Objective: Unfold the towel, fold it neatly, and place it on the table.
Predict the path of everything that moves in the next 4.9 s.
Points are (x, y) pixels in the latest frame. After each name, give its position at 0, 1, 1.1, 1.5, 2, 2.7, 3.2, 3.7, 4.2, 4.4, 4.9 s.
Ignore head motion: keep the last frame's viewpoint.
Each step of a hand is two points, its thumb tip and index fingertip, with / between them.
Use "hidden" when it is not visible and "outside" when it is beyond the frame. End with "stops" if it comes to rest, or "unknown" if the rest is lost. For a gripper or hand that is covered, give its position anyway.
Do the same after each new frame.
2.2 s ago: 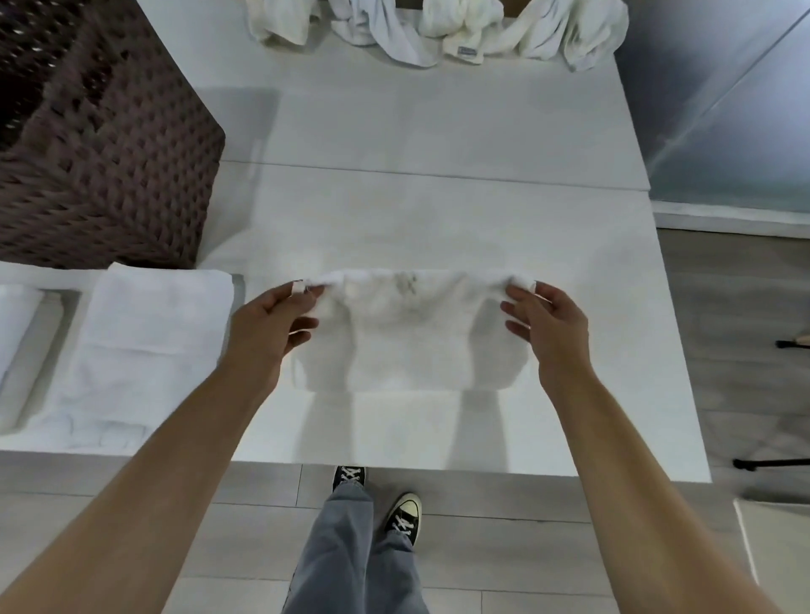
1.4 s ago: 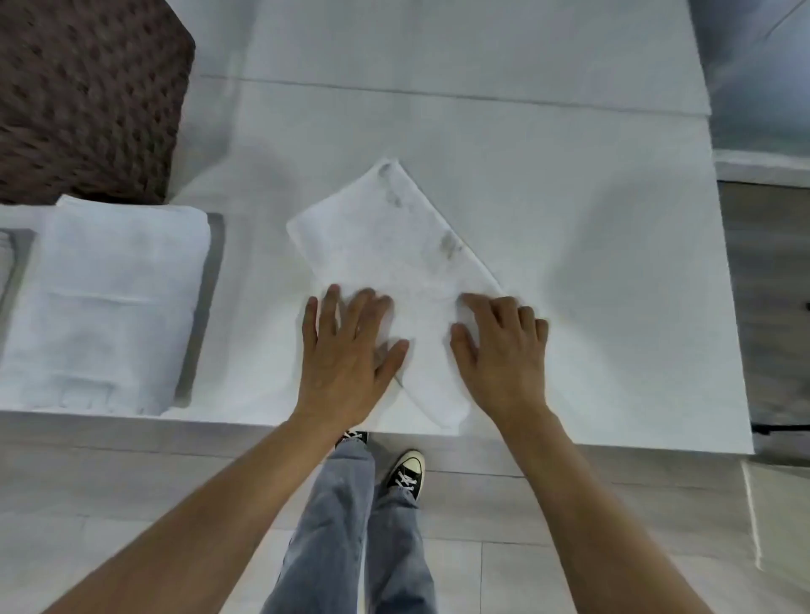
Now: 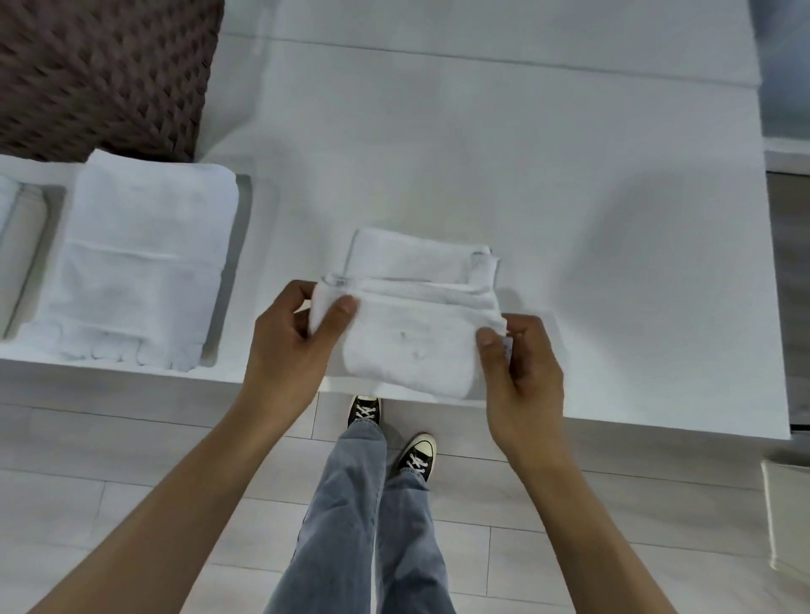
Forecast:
white towel with grey label: (411, 323) (423, 342) (421, 354) (378, 364) (246, 299) (178, 294) (175, 280) (143, 253) stops
left hand: (348, 296)/(341, 299) (367, 349)/(343, 342) (364, 365)/(349, 364) (290, 392)/(277, 383) (113, 345)/(97, 343) (74, 320)/(28, 335) (80, 317)/(82, 300) (72, 269)/(44, 207) (261, 126)/(270, 62) (388, 89)/(407, 45) outside
right hand: (486, 333)/(489, 338) (487, 340)/(490, 352) (480, 356)/(474, 379) (427, 354)/(440, 383) (233, 216)/(258, 230) (118, 203)/(123, 188) (116, 245)/(116, 226) (106, 167)/(87, 116) (395, 104)/(395, 43) (504, 100)/(509, 46) (657, 32)/outside

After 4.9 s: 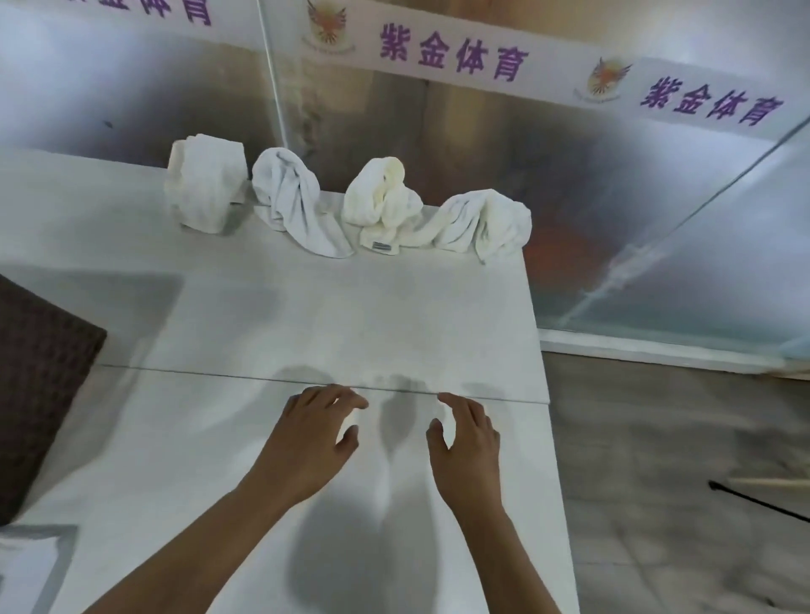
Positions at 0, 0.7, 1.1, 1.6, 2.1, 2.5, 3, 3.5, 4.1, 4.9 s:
white towel with green lettering: (483, 222) (483, 222) (488, 222) (487, 303) (466, 362) (412, 398) (321, 459) (263, 502) outside outside
left hand: (354, 423)/(368, 400) (422, 362)/(409, 315) (420, 363)/(410, 314) (417, 362)/(408, 317) (418, 400)/(420, 364) (395, 393)/(399, 373) (226, 459)/(214, 441) (49, 535)/(21, 527) outside outside
right hand: (437, 426)/(438, 398) (479, 262)/(482, 226) (450, 247)/(459, 231) (454, 339)/(459, 322) (440, 394)/(442, 377) (422, 412)/(432, 379) (365, 505)/(387, 482) outside/(461, 613) outside outside

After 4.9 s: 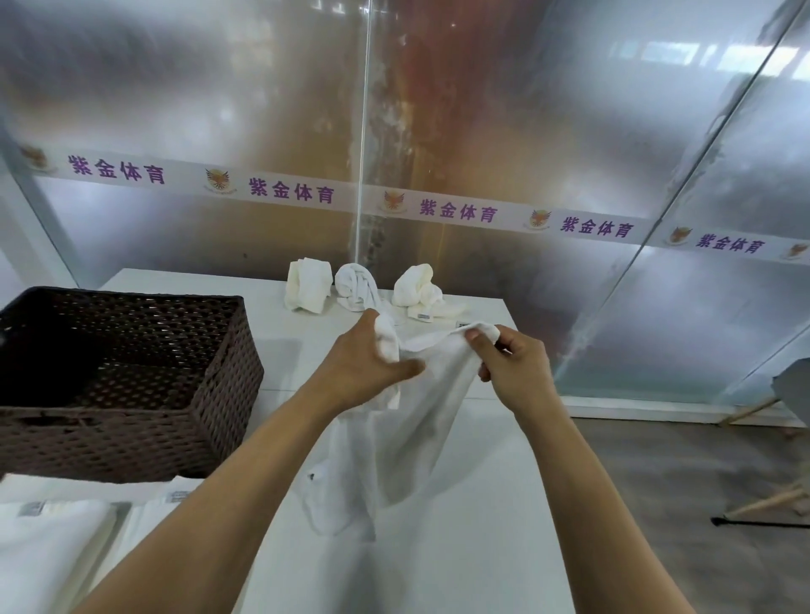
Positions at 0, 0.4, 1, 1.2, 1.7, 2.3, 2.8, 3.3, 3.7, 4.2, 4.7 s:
white towel with green lettering: (392, 424) (418, 383) (445, 232) (466, 190) (437, 309) (394, 504) (399, 492) (400, 467) (393, 477) (393, 483) (390, 532)
left hand: (422, 359)/(392, 335) (350, 325)/(354, 327) (384, 119)/(391, 115) (389, 102)/(397, 97) (349, 274)/(361, 268) (319, 498)/(322, 511) (316, 473)/(319, 485) (328, 413)/(332, 418) (327, 423)/(319, 421) (314, 551)/(310, 544) (305, 607)/outside
right hand: (476, 331)/(472, 348) (536, 293)/(525, 308) (558, 130)/(549, 123) (581, 115)/(574, 108) (540, 290)/(528, 288) (510, 480)/(508, 511) (493, 460)/(486, 476) (464, 412)/(459, 413) (460, 425)/(458, 421) (475, 537)/(471, 537) (480, 606)/(481, 613)

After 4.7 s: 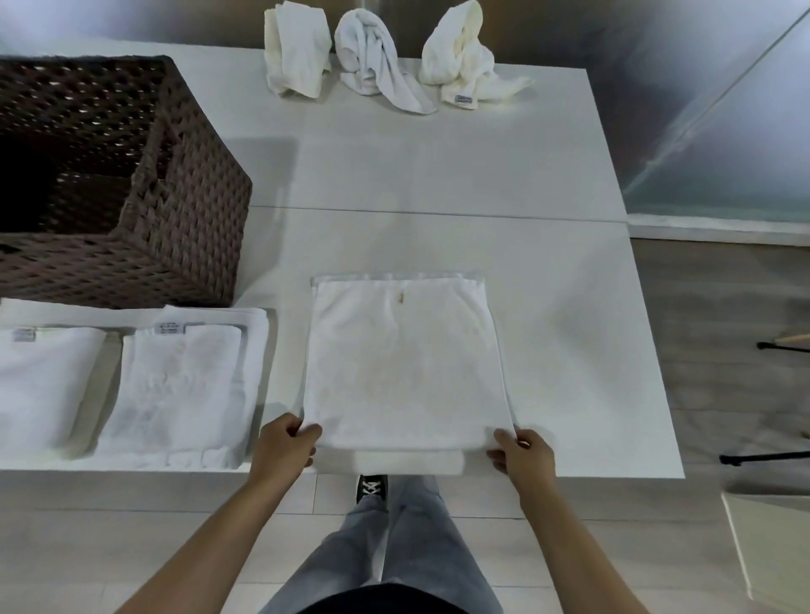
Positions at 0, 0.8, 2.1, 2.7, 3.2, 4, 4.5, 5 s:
white towel with green lettering: (405, 367) (412, 320) (405, 326) (393, 368) (374, 389) (363, 379) (367, 428) (269, 378)
left hand: (315, 431)/(303, 443) (322, 299)/(316, 296) (362, 386)/(373, 346) (350, 485)/(383, 450) (351, 404)/(349, 406) (339, 397)/(320, 385) (336, 423)/(331, 415) (248, 399)/(244, 384)
right hand: (499, 435)/(499, 440) (504, 299)/(500, 295) (427, 433)/(433, 395) (431, 486)/(426, 424) (421, 435)/(429, 435) (403, 359)/(418, 362) (405, 405)/(405, 415) (332, 334)/(334, 343)

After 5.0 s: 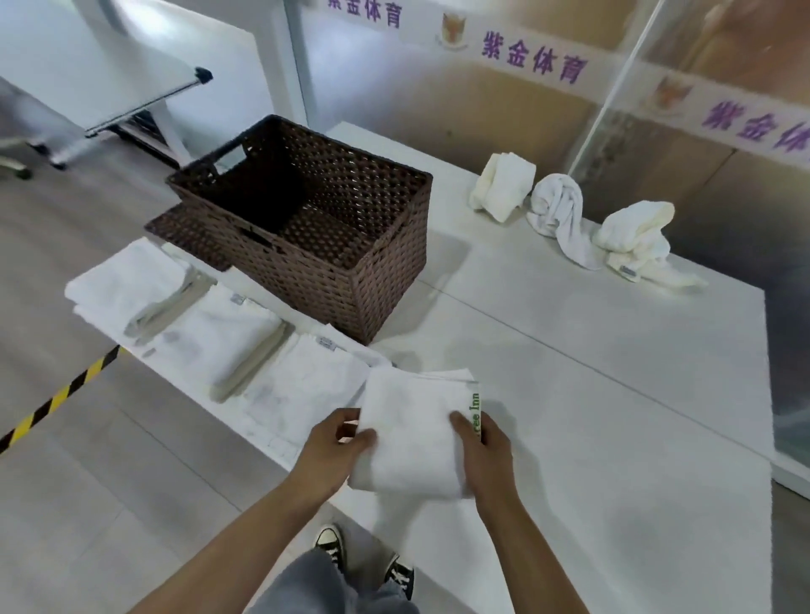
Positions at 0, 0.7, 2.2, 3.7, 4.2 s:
white towel with green lettering: (415, 430) (284, 373) (196, 320) (171, 285) (171, 285)
left hand: (368, 432)/(370, 418) (136, 360)/(151, 354) (90, 298)/(96, 288) (286, 414)/(305, 399) (402, 439)/(420, 426)
right hand: (454, 416)/(451, 424) (233, 329)/(235, 328) (127, 278)/(139, 271) (362, 446)/(386, 417) (478, 486)/(500, 456)

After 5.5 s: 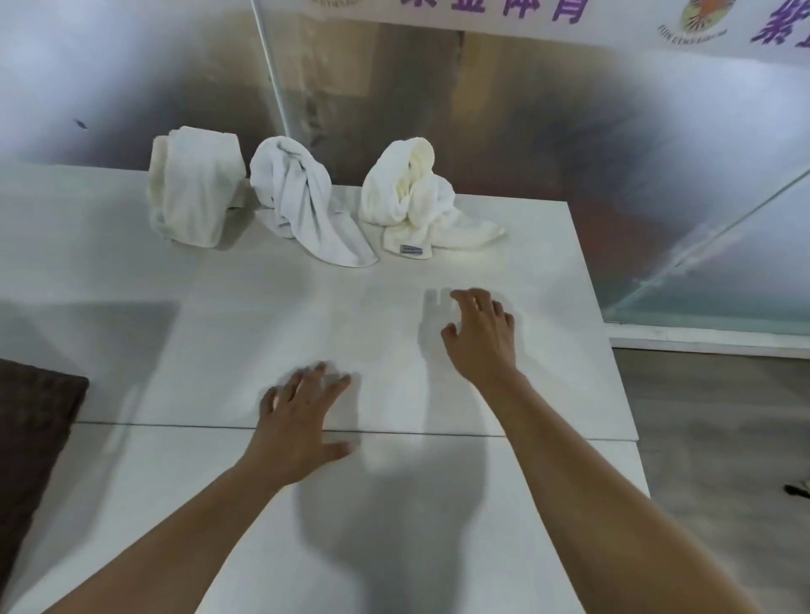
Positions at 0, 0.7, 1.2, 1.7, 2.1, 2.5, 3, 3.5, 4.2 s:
cream towel with grey label: (411, 200) (418, 204) (398, 294) (377, 409) outside hidden (579, 18) hidden hidden
left hand: (354, 441)/(346, 371) (354, 448)/(345, 371) (392, 465)/(362, 374) outside/(411, 498) outside unknown
right hand: (454, 329)/(456, 295) (473, 270)/(460, 258) (471, 404)/(479, 386) outside/(457, 601) unknown

